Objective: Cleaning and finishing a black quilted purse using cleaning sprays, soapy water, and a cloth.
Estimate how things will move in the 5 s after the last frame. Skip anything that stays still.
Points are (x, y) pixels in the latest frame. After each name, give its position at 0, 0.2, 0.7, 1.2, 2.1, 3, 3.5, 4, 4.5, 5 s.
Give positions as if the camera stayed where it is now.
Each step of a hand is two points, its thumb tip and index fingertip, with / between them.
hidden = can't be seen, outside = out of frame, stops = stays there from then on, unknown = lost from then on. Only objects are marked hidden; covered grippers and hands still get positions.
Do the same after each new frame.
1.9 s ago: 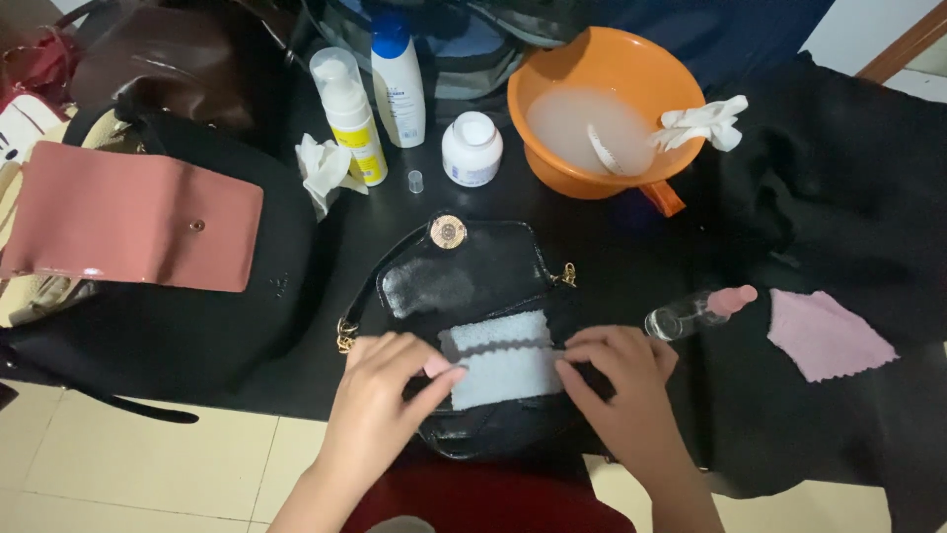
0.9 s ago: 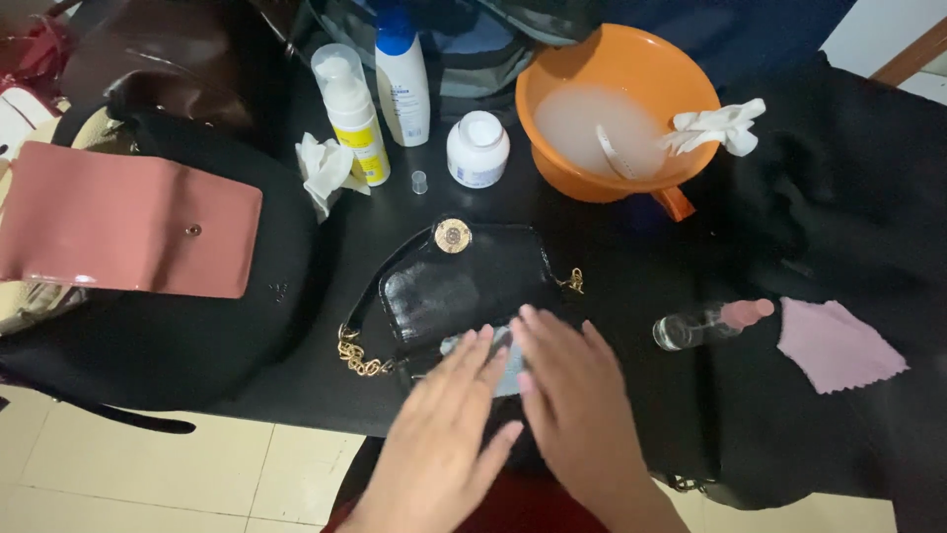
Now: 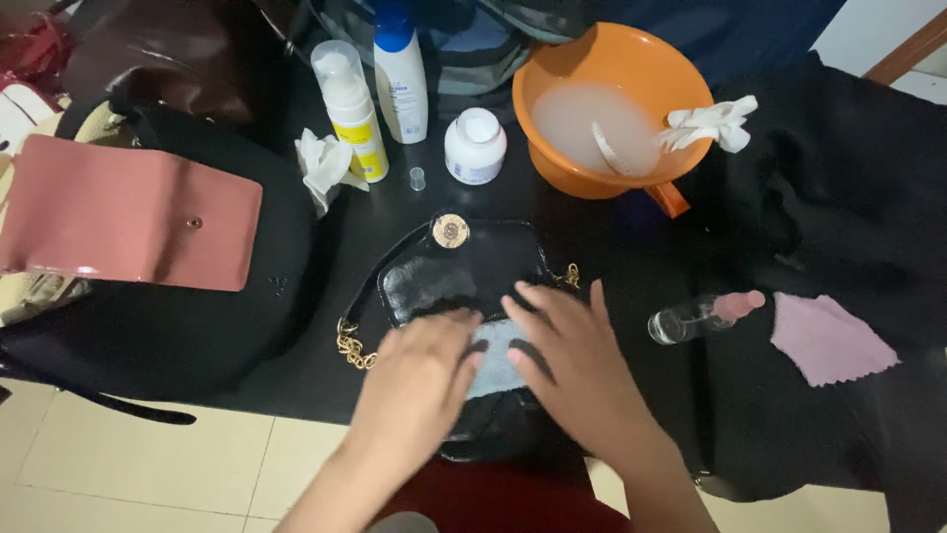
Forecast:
light blue-grey cleaning cloth: (497, 358) (494, 357) (528, 315) (537, 369) (526, 401) (499, 416) (502, 409) (555, 332) (530, 321) (501, 387)
left hand: (480, 361)/(480, 321) (458, 354)/(453, 327) (482, 344)/(480, 343) (490, 398)/(513, 384) (532, 415)/(539, 397) (466, 400)/(491, 388) (467, 381)/(493, 393) (515, 411)/(482, 342) (518, 449)/(464, 356) (520, 430)/(455, 369)
right hand: (511, 350)/(501, 305) (525, 343)/(523, 315) (576, 328)/(559, 292) (595, 394)/(562, 370) (569, 325)/(533, 298) (525, 397)/(510, 374) (533, 393)/(521, 411) (556, 354)/(570, 333) (551, 344)/(534, 312) (534, 392)/(509, 382)

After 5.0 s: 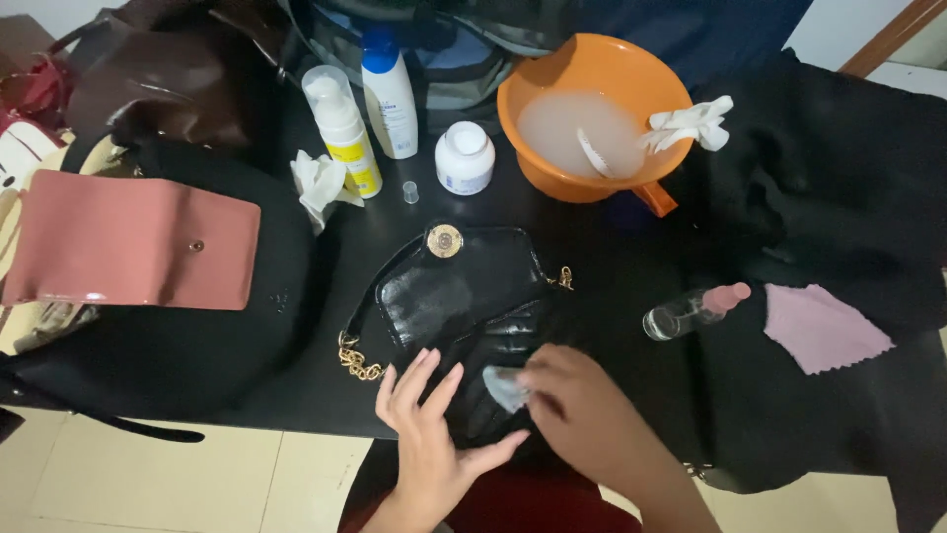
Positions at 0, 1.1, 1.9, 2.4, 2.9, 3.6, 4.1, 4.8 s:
black quilted purse with gold chain: (471, 332) (473, 321) (470, 315) (461, 305) (475, 313) stops
light blue-grey cleaning cloth: (505, 386) (500, 319) (490, 315) (464, 334) (580, 298) (481, 370) (590, 302) (507, 371)
left hand: (525, 428)/(458, 370) (504, 452)/(418, 320) (501, 460)/(408, 320) (486, 458)/(403, 327) (492, 455)/(405, 321) (493, 454)/(407, 323) (495, 453)/(414, 320) (497, 455)/(427, 327)
right hand: (536, 390)/(512, 382) (519, 325)/(509, 319) (519, 341)/(511, 331) (488, 352)/(465, 339) (601, 318)/(586, 292) (506, 387)/(485, 374) (613, 327)/(599, 304) (528, 388)/(510, 369)

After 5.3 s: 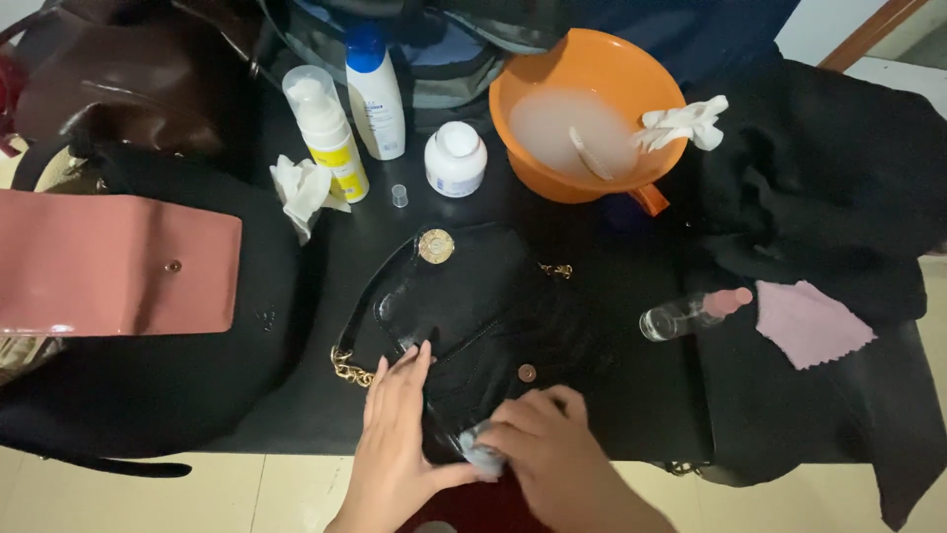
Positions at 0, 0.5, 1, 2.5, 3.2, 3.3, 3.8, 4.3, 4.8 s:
light blue-grey cleaning cloth: (481, 449) (583, 377) hidden (489, 267) (394, 347) (394, 352) (418, 267) (518, 224) (489, 275)
left hand: (499, 470)/(428, 345) (502, 467)/(443, 356) (506, 473)/(440, 355) (411, 358)/(384, 307) (419, 364)/(363, 296) (421, 365)/(358, 295) (419, 365)/(389, 314) stops
right hand: (518, 447)/(486, 451) (612, 399)/(581, 379) (583, 419)/(573, 400) (516, 275)/(501, 273) (422, 349)/(424, 355) (421, 355)/(417, 359) (448, 273)/(430, 273) (532, 255)/(518, 229) (476, 284)/(474, 282)

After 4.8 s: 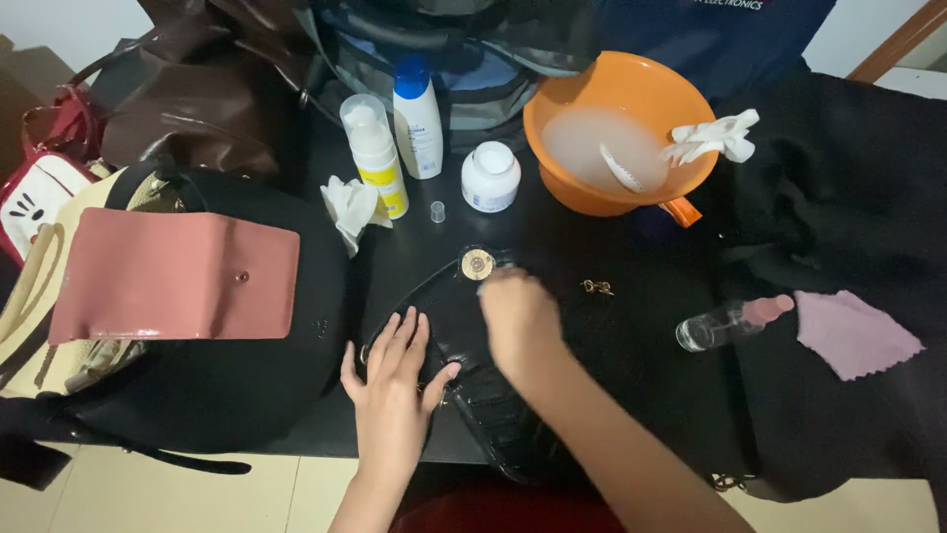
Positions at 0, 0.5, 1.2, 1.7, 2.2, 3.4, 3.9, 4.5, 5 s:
black quilted purse with gold chain: (515, 364) (518, 365) (516, 355) (517, 350) (511, 340) (507, 323) stops
light blue-grey cleaning cloth: (523, 284) (493, 338) (541, 300) (545, 296) (546, 291) (547, 280) (547, 280) (547, 280) (537, 285)
left hand: (457, 366)/(425, 320) (456, 367)/(427, 323) (438, 360)/(433, 320) (588, 529)/(566, 392) (517, 457)/(487, 352) (480, 412)/(425, 326) (482, 419)/(431, 329) (500, 440)/(443, 337) (482, 435)/(472, 381)
right hand: (511, 293)/(508, 291) (515, 333)/(501, 346) (555, 313)/(545, 306) (568, 315)/(545, 299) (593, 327)/(545, 313) (776, 238)/(806, 215) unknown

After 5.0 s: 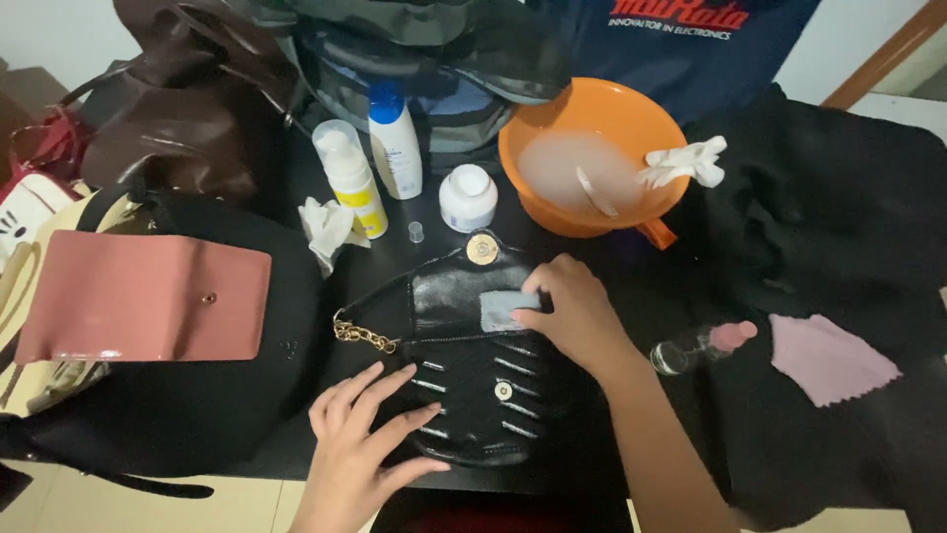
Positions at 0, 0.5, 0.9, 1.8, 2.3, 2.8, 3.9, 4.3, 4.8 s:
black quilted purse with gold chain: (476, 348) (476, 343) (477, 345) (472, 346) (474, 344) (472, 348) (473, 353) (496, 347) (498, 346)
light blue-grey cleaning cloth: (507, 309) (519, 288) (520, 302) (519, 271) (541, 313) (490, 315) (571, 351) (575, 365) (581, 382)
left hand: (447, 462)/(438, 407) (420, 457)/(412, 394) (408, 421)/(405, 379) (400, 413)/(398, 388) (398, 418)/(397, 390) (412, 413)/(390, 371) (387, 419)/(351, 363) (422, 353)/(413, 300) (412, 307)/(415, 334)
right hand: (518, 314)/(530, 300) (547, 311)/(529, 306) (554, 306)/(525, 322) (548, 290)/(519, 281) (579, 321)/(545, 329) (510, 317)/(480, 310) (553, 396)/(537, 362) (588, 368)/(570, 376) (583, 399)/(549, 377)

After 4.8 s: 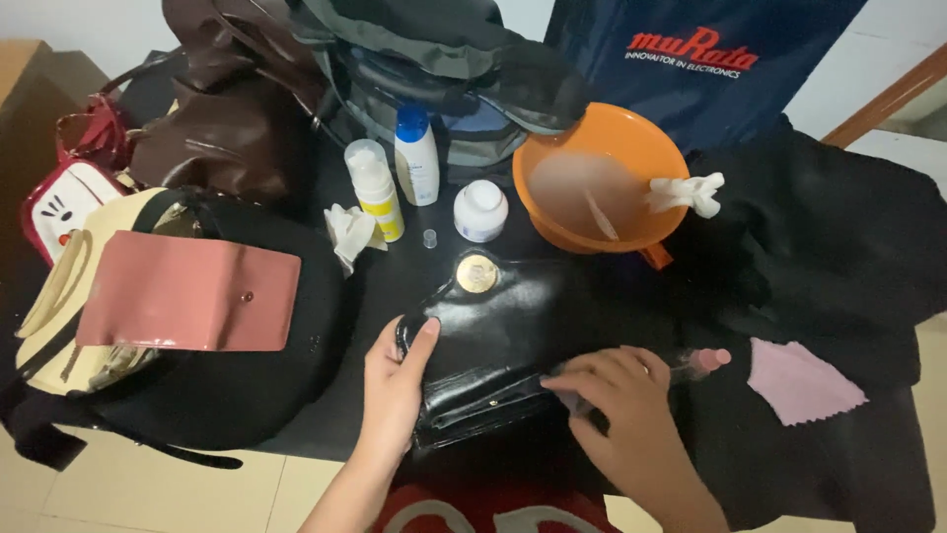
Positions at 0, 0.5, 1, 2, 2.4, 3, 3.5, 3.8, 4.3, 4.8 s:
black quilted purse with gold chain: (503, 355) (498, 351) (494, 354) (487, 333) (482, 334) (481, 335) (495, 369) (494, 356) (506, 343) (514, 363)
light blue-grey cleaning cloth: (574, 397) (466, 457) (527, 385) (430, 391) (517, 299) (558, 277) (641, 400) (560, 465) (575, 455) (580, 449)
left hand: (432, 322)/(433, 346) (419, 334)/(424, 351) (420, 340)/(430, 349) (411, 335)/(412, 341) (409, 332)/(399, 328) (416, 338)/(427, 329) (402, 331)/(410, 313) (366, 325)/(361, 306) (414, 360)/(406, 364) (441, 383)/(462, 343)
right hand: (575, 411)/(547, 390) (486, 461)/(454, 463) (546, 395)/(528, 388) (457, 425)/(426, 425) (530, 347)/(501, 332) (576, 322)/(568, 293) (642, 384)/(648, 365) (546, 420)/(558, 397) (556, 381)/(561, 342) (549, 362)/(552, 348)

